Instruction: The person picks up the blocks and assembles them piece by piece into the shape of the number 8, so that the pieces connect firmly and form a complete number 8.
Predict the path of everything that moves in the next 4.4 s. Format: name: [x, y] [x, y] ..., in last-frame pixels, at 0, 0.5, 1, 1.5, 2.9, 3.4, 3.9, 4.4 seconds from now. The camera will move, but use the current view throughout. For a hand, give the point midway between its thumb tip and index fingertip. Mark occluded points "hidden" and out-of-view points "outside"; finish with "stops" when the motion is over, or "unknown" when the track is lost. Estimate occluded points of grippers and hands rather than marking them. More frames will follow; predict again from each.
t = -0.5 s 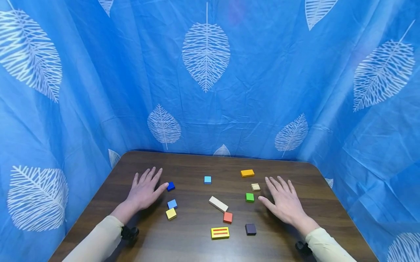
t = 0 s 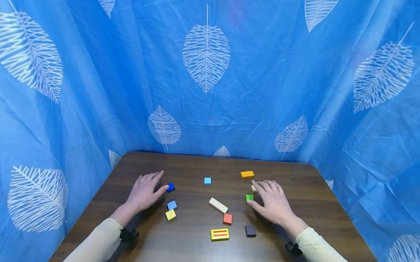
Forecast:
dark blue square block: [171, 187] [171, 187] [171, 187] [171, 187] [171, 186] [172, 186] [190, 187] [202, 192]
left hand: [165, 180] [166, 186] [165, 188] [166, 189] [167, 189] [169, 188] [189, 188] [201, 192]
right hand: [252, 193] [240, 203] [230, 209] [225, 211] [228, 205] stops

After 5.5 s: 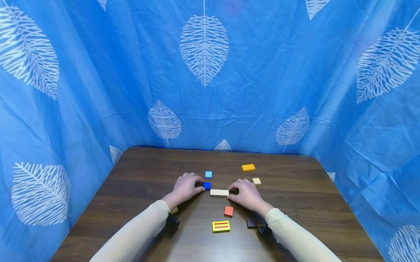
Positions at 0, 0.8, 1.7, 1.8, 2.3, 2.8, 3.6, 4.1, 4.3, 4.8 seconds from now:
left hand: [206, 187] [206, 186] [206, 186] [204, 184] [188, 180] [172, 191] [172, 201] stops

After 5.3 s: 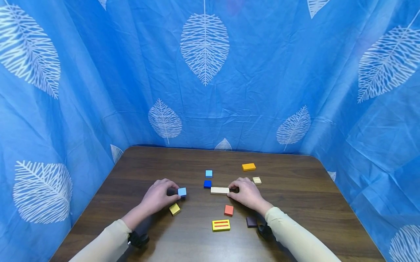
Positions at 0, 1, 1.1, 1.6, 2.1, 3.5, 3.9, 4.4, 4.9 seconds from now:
light blue square block: [182, 192] [203, 196] [203, 196] [205, 196] stops
left hand: [180, 195] [201, 197] [202, 197] [204, 198] stops

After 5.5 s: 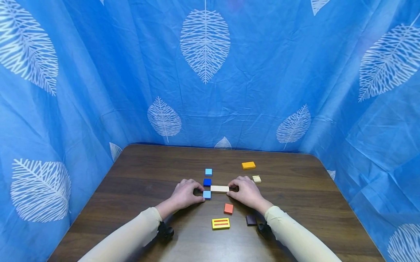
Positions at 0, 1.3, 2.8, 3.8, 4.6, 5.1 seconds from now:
right hand: [229, 192] [239, 181] [258, 192] stops

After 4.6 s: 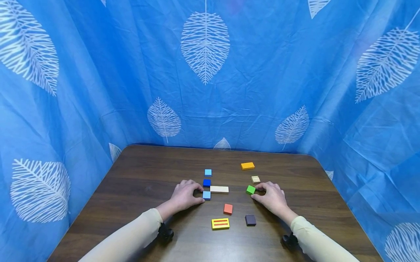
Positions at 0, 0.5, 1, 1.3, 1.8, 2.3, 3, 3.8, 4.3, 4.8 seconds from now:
green square block: [251, 190] [250, 189] [240, 187] [235, 185] [232, 184] stops
right hand: [256, 194] [255, 193] [246, 189] [240, 188] [237, 186] stops

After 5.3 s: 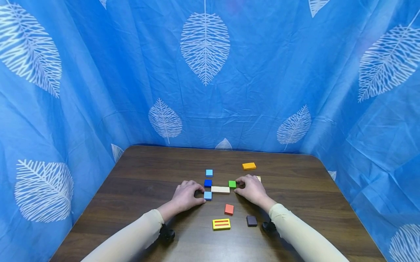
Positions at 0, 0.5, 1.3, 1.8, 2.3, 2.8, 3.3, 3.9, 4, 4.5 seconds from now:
right hand: [237, 187] [240, 186] [238, 200] [233, 212] [233, 215] [233, 215] [233, 214] [233, 215] [233, 214] [235, 210]

